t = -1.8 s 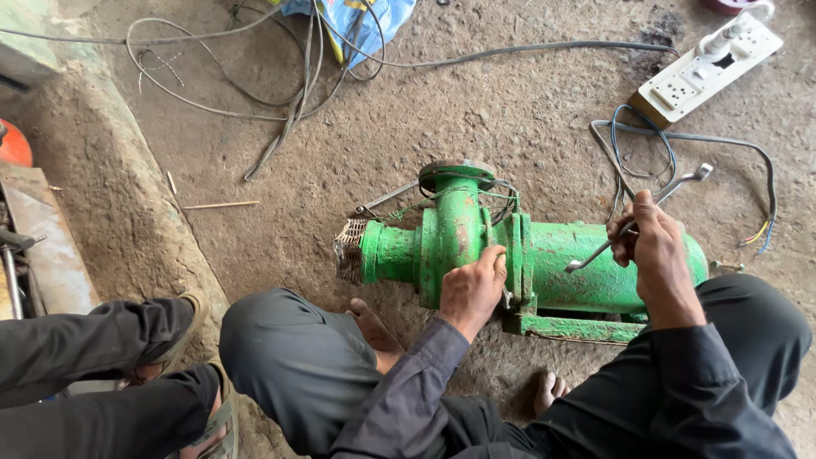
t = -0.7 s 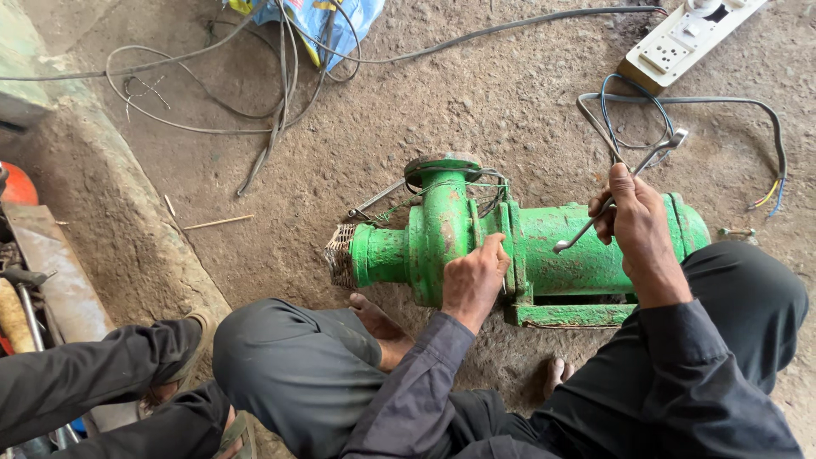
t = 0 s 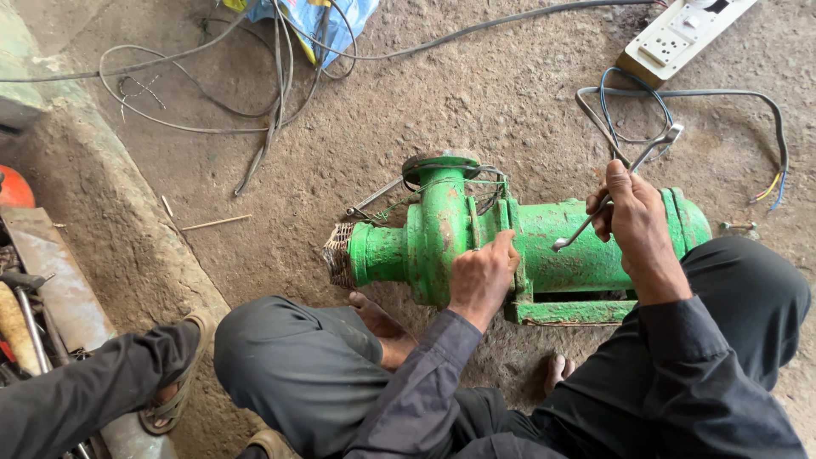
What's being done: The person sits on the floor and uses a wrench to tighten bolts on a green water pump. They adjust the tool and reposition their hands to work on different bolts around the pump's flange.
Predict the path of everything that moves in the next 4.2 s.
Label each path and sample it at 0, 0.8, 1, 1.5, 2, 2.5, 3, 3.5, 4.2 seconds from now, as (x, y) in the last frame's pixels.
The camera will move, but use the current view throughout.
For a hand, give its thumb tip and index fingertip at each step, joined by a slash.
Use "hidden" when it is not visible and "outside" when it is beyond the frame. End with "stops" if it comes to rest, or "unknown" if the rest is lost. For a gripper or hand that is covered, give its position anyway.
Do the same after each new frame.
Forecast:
long silver offset ring wrench: (618, 190) (636, 204) (639, 204) (636, 204) (616, 221) (596, 287) (593, 294) (588, 306) (552, 223)
short steel wrench: (507, 245) (506, 251) (505, 248) (514, 251) (515, 249) (519, 250) stops
left hand: (511, 246)/(508, 235) (511, 245)/(503, 259) (520, 248)/(506, 265) (524, 254)/(526, 262) (528, 256)/(513, 267) (532, 259)/(514, 265) stops
right hand: (620, 162)/(604, 191) (631, 190)/(615, 193) (637, 191)/(620, 194) (632, 191)/(617, 195) (613, 213)/(600, 236) (596, 293)/(581, 296) (588, 296)/(573, 295) (583, 312)/(571, 310) (545, 204)/(545, 209)

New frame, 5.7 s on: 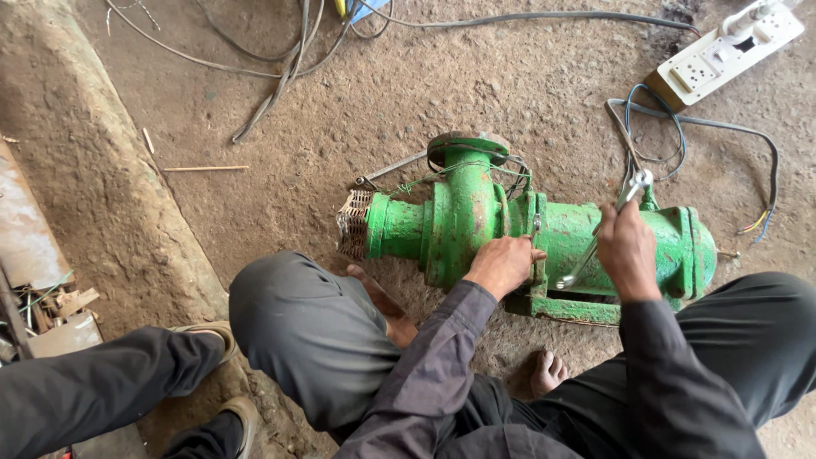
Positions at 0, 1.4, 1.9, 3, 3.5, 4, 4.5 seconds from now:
long silver offset ring wrench: (604, 232) (593, 321) (591, 320) (576, 227) (592, 230) (611, 237) (607, 235)
short steel wrench: (533, 240) (538, 241) (541, 244) (542, 243) (542, 241) (550, 241) (544, 238)
left hand: (543, 254)/(523, 258) (550, 256)/(527, 260) (553, 257)/(533, 262) (549, 258)/(537, 261) (545, 257)/(535, 261) (556, 259)/(541, 261) (549, 255)/(531, 256)
right hand: (608, 206)/(611, 216) (605, 339)/(619, 340) (611, 338)/(616, 345) (583, 185)/(598, 160) (609, 191)/(641, 160) (626, 206)/(635, 200) (633, 199)/(622, 204)

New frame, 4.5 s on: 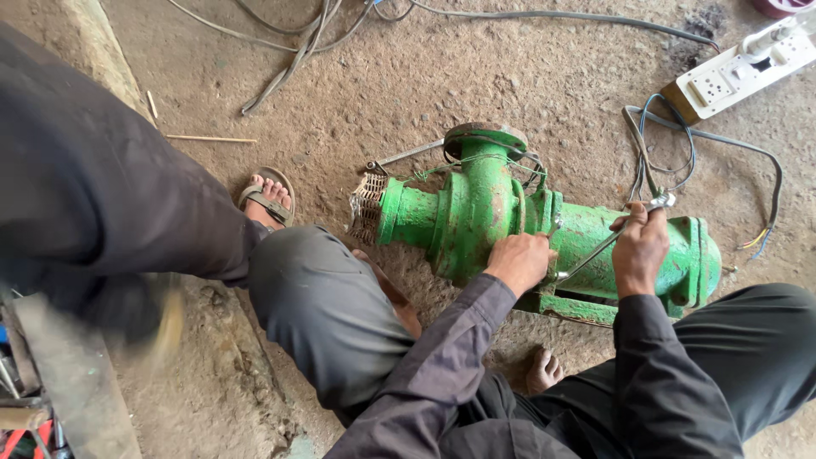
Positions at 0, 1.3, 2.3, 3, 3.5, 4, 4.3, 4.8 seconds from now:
long silver offset ring wrench: (613, 238) (613, 296) (609, 261) (586, 231) (636, 291) (590, 333) (621, 355) (589, 339)
left hand: (555, 254)/(535, 254) (561, 229)/(539, 223) (571, 230)/(547, 221) (570, 233)/(547, 220) stops
right hand: (642, 205)/(630, 209) (631, 303)/(645, 303) (633, 245)/(650, 233) (601, 185)/(613, 158) (665, 284)/(698, 278) (596, 367)/(608, 353) (613, 378)/(624, 371) (595, 379)/(601, 364)

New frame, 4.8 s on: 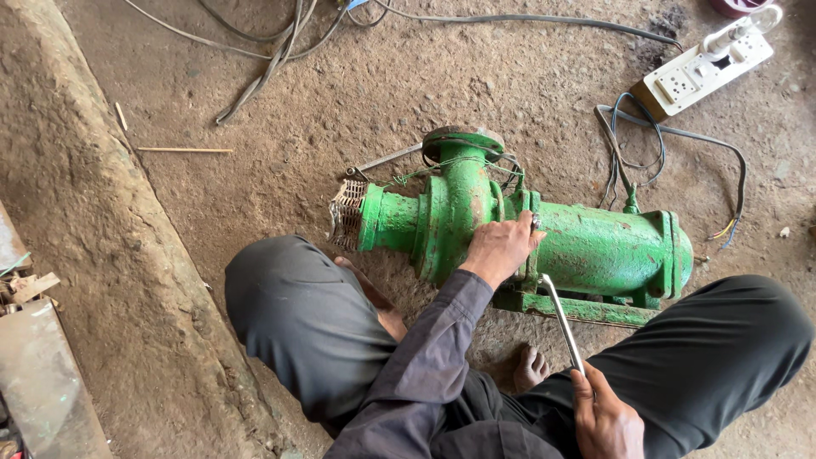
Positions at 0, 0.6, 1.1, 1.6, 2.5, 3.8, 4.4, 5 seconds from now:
long silver offset ring wrench: (569, 337) (565, 366) (584, 378) (558, 321) (548, 224) (562, 318) (555, 316) (580, 317)
left hand: (542, 234)/(523, 224) (551, 276)/(534, 263) (584, 321)/(557, 311) (532, 230)/(511, 218) stops
right hand: (576, 375)/(581, 360) (565, 372)/(571, 354) (557, 361)/(565, 346) (574, 365)/(575, 344) (553, 164)/(563, 174) (581, 360)/(590, 342) (568, 352)/(572, 349) (602, 343)/(599, 343)

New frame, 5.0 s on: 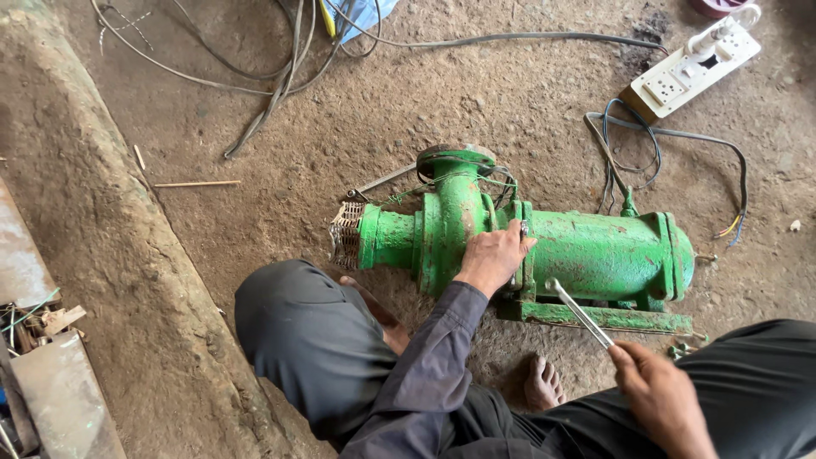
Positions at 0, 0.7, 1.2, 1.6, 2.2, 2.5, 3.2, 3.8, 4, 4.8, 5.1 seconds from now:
long silver offset ring wrench: (592, 326) (570, 245) (574, 319) (584, 319) (580, 311) (612, 289) (565, 246) (567, 234) (566, 233) (583, 311) (568, 323)
right hand: (616, 353)/(614, 353) (577, 225)/(583, 235) (584, 342)/(592, 338) (612, 352)/(618, 343) (581, 322)/(598, 325) (607, 282)/(609, 286) (563, 242)/(568, 236) (564, 236)/(565, 225) (563, 233)/(566, 226) (586, 322)/(585, 311) (577, 362)/(576, 323)

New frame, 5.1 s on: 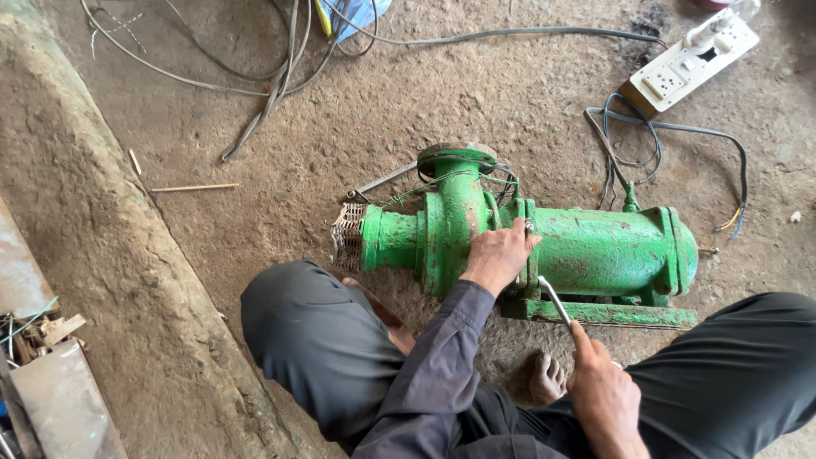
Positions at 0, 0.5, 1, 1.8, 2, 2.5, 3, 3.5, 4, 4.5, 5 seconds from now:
long silver offset ring wrench: (570, 323) (610, 302) (578, 241) (591, 296) (584, 315) (542, 310) (566, 315) (589, 318) (606, 296) (574, 246) (567, 249)
right hand: (580, 361)/(578, 323) (618, 306)/(623, 299) (582, 236)/(578, 234) (595, 309)/(595, 287) (589, 339)/(590, 318) (571, 323)/(572, 312) (581, 334)/(577, 318) (592, 336)/(600, 322) (612, 296)/(612, 294) (575, 240)/(588, 239) (567, 242)/(573, 240)

